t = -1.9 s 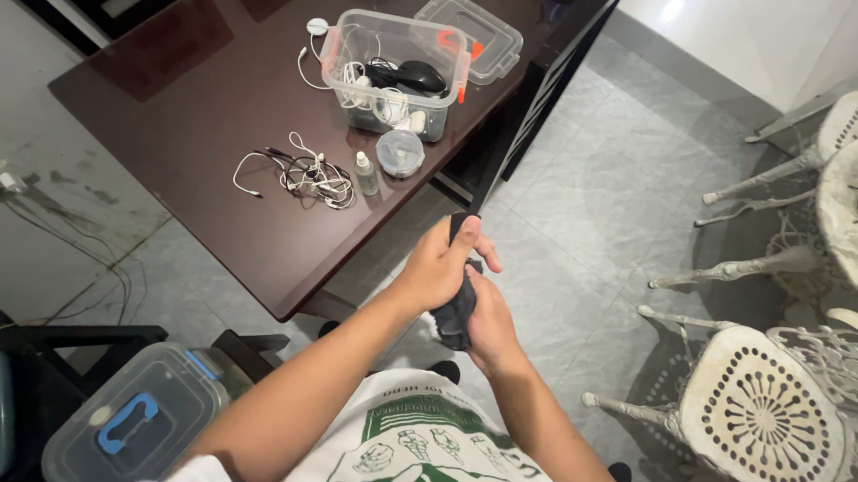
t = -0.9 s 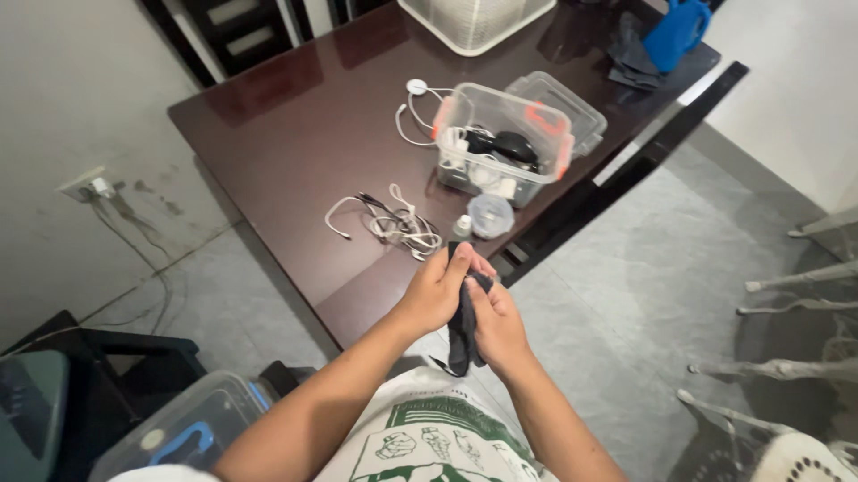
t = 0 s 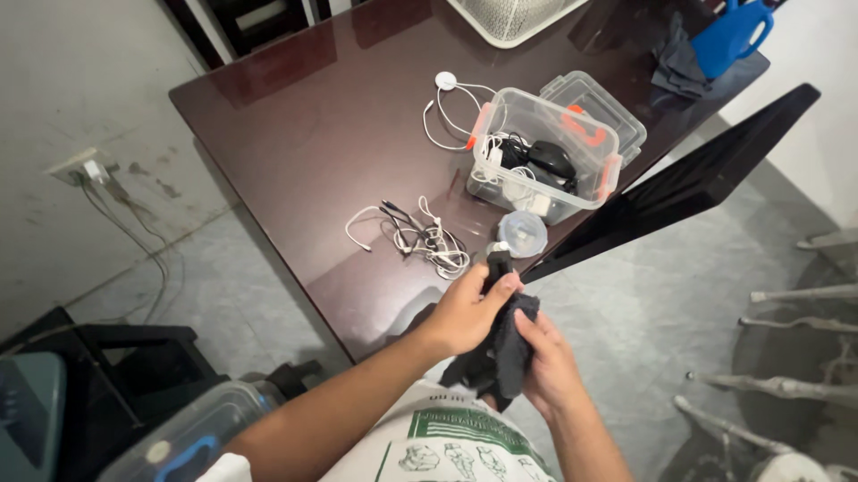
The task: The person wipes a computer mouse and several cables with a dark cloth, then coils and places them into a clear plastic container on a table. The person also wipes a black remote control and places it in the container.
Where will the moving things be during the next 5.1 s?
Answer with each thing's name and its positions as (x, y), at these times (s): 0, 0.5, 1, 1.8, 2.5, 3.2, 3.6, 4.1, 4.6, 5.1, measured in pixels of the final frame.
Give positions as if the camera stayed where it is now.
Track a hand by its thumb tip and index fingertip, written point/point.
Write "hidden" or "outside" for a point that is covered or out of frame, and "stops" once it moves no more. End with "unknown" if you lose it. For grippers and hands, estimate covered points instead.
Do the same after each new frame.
dark gray cloth: (500, 355) (526, 333) (514, 322) (507, 333) (500, 311) (557, 348) (571, 360) (509, 333) (448, 314) (389, 301)
black remote-like device with short cord: (499, 268) (518, 269) (522, 255) (481, 242) (435, 213) (510, 203) (513, 199) (393, 187) (251, 213) (297, 212)
left hand: (510, 278)/(514, 283) (523, 262)/(541, 282) (530, 255)/(548, 270) (505, 266)/(515, 265) (447, 222)/(464, 225) (517, 212)/(530, 219) (522, 210)/(533, 217) (400, 194)/(419, 199) (256, 213)/(287, 209) (299, 216)/(333, 214)
right hand: (522, 312)/(503, 300) (551, 285)/(523, 301) (536, 295)/(515, 287) (506, 307)/(495, 288) (500, 300)/(494, 285) (563, 341)/(560, 327) (579, 346)/(571, 340) (509, 328)/(498, 322) (460, 294)/(445, 284) (405, 291)/(399, 257)

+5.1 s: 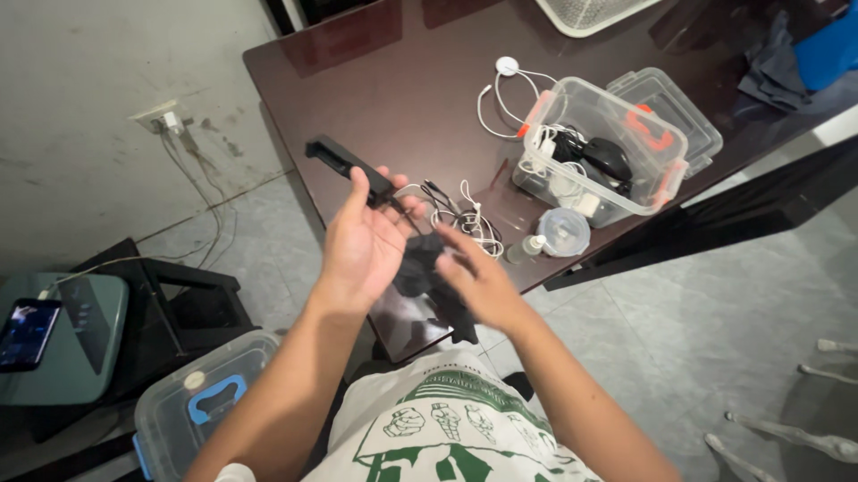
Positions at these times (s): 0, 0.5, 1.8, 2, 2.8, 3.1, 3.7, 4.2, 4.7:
dark gray cloth: (425, 272) (445, 270) stops
black remote-like device with short cord: (349, 167) (587, 289) (599, 333) (598, 324) (555, 356) (540, 371) hidden hidden (547, 337)
left hand: (350, 171)/(383, 175) (462, 242)/(477, 277) (577, 297)/(587, 291) (591, 299)/(593, 304) (578, 300)/(581, 281) (589, 304)/(590, 299) (593, 292)/(588, 284) (589, 285)/(592, 278) (576, 276)/(587, 279)
right hand: (442, 263)/(441, 230) (554, 283)/(551, 285) (585, 335)/(579, 302) (599, 327)/(587, 305) (609, 321)/(627, 280) (612, 312)/(617, 293) (613, 304)/(606, 302) (611, 299)/(602, 299) (596, 316)/(611, 289)

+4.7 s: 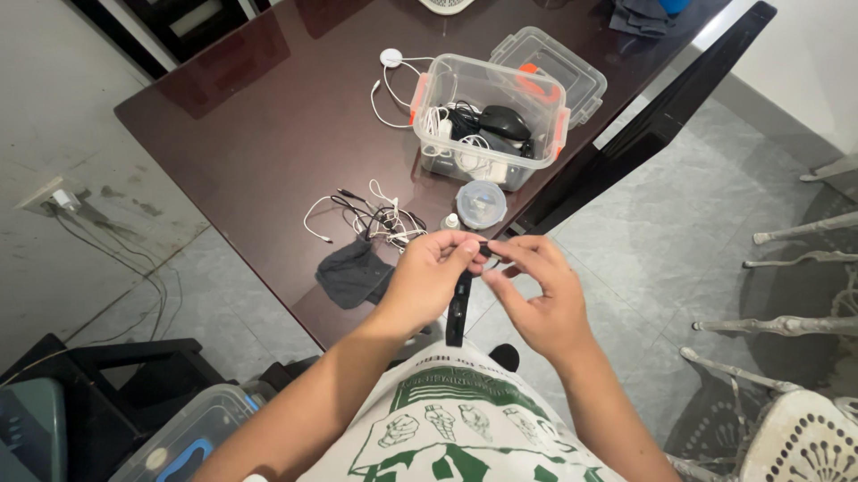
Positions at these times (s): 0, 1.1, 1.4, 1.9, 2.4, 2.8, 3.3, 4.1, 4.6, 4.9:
black remote-like device with short cord: (457, 311) (486, 159) (473, 167) (466, 202) (448, 165) hidden hidden hidden hidden hidden
black USB cable: (366, 216) (366, 216) (366, 216) (366, 216) (366, 216) (366, 216) (358, 231) (213, 98) (404, 208) (404, 205)
white wired earphones: (383, 220) (383, 220) (383, 220) (383, 220) (383, 220) (383, 220) (327, 217) (339, 238) (320, 218) (308, 210)
left hand: (472, 245)/(485, 246) (445, 133)/(445, 126) (437, 153)/(441, 149) (433, 185)/(434, 181) (397, 143)/(392, 145) (331, 228)/(329, 211) (333, 215)/(337, 214) (169, 148)/(190, 149) (307, 241)/(308, 239) (344, 227)/(312, 187)
right hand: (492, 277)/(496, 249) (497, 182)/(500, 161) (492, 180)/(489, 166) (492, 213)/(492, 205) (466, 151)/(465, 149) (394, 206)/(395, 202) (377, 243)/(383, 229) (383, 220)/(382, 217) (364, 178)/(356, 180) (364, 174)/(353, 179)

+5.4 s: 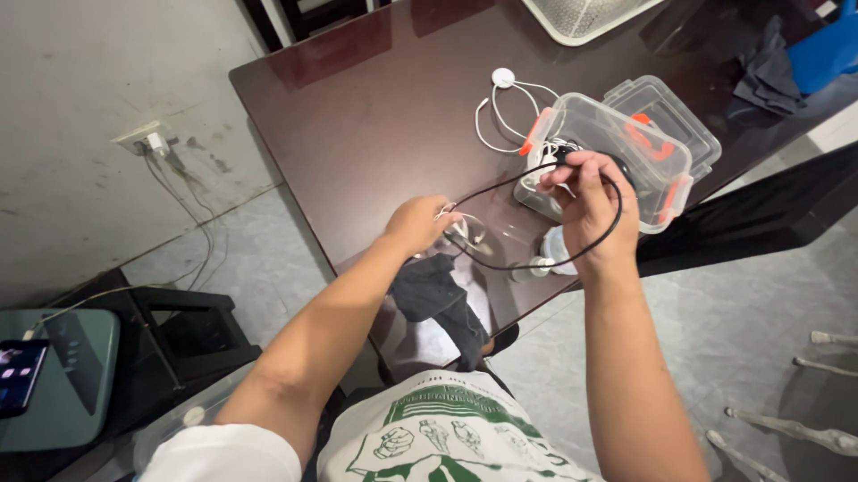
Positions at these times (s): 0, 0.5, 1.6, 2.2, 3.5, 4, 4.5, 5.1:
dark gray cloth: (437, 297) (437, 297) (437, 297) (437, 297) (506, 408) outside outside outside
black USB cable: (614, 214) (652, 226) (523, 231) (484, 276) (510, 306) (564, 402) (608, 446) (600, 450)
white wired earphones: (459, 230) (452, 224) (423, 221) stops
left hand: (461, 215)/(448, 215) (446, 218)/(440, 220) (373, 195)/(361, 230) (359, 267)/(367, 279) (497, 301)/(521, 303) (588, 343)/(603, 344) (639, 381)/(652, 380) (635, 388)/(653, 388)
right hand: (592, 163)/(571, 163) (631, 176)/(604, 169) (611, 201)/(590, 233) (557, 303)/(552, 312) (520, 374)/(506, 353) (576, 469)/(566, 445) outside outside

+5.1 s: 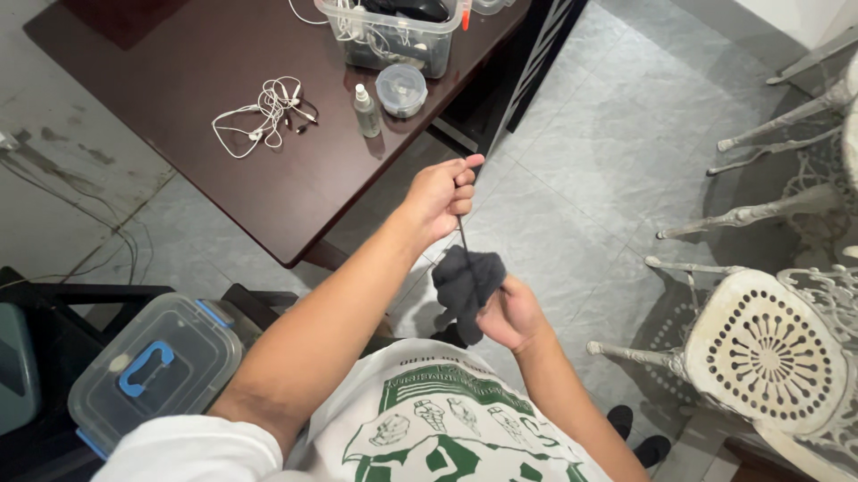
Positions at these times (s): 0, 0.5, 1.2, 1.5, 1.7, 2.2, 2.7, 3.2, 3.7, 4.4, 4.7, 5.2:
dark gray cloth: (465, 288) (447, 301) (449, 282) (475, 246) (489, 237) (541, 206) (534, 208) (535, 182) (550, 187) (526, 194) (547, 194) (635, 177)
black USB cable: (463, 234) (467, 228) (472, 219) (505, 224) (508, 217) (500, 228) (544, 208) (497, 216) (532, 151) (575, 161) (558, 155) (514, 215)
left hand: (462, 162)/(481, 159) (474, 176)/(486, 174) (473, 215)/(466, 201) (484, 257)/(469, 267) (485, 253)/(478, 266) (494, 243)/(487, 223) (483, 237)/(480, 249) (493, 228)/(493, 218) (471, 221)/(462, 233) (522, 200)/(512, 214) (497, 215)/(495, 225) (451, 240)/(447, 251)
right hand: (490, 265)/(457, 263) (460, 266)/(449, 266) (469, 250)/(450, 256) (484, 244)/(471, 235) (495, 236)/(483, 225) (546, 204)/(538, 190) (603, 185)/(596, 177) (532, 184)/(524, 173) (616, 153)/(609, 154) (538, 185)/(530, 174) (600, 160)/(592, 158) (674, 154)/(678, 143)

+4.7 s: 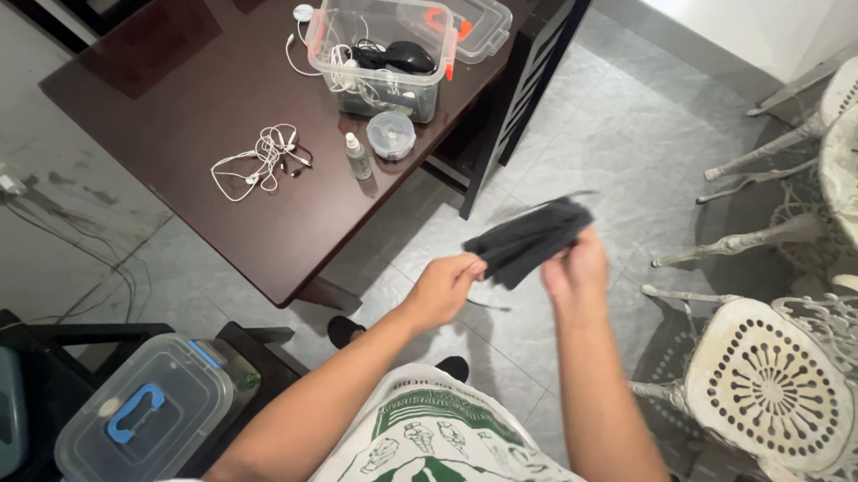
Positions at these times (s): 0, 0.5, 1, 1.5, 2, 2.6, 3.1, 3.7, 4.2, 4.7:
dark gray cloth: (528, 242) (609, 226) (543, 222) (448, 234) (429, 205) (384, 189) (361, 169) (294, 172) (312, 178) (312, 178)
black USB cable: (536, 206) (498, 263) (501, 276) (446, 170) (452, 156) (380, 250) (338, 170) (281, 207) (325, 193) (402, 169)
left hand: (480, 265)/(479, 274) (438, 288)/(435, 298) (454, 246)/(450, 221) (432, 170)/(448, 171) (412, 176)/(407, 184) (375, 198)/(357, 200) (338, 189)/(351, 194) (267, 184)/(283, 183) (302, 176)/(303, 202) (363, 167)/(370, 184)
right hand: (577, 208)/(570, 207) (645, 202)/(648, 193) (575, 195)/(554, 195) (481, 200)/(460, 192) (445, 170)/(430, 161) (397, 165)/(379, 162) (374, 144)/(356, 142) (307, 165)/(304, 168) (341, 193)/(345, 199) (437, 180)/(436, 182)

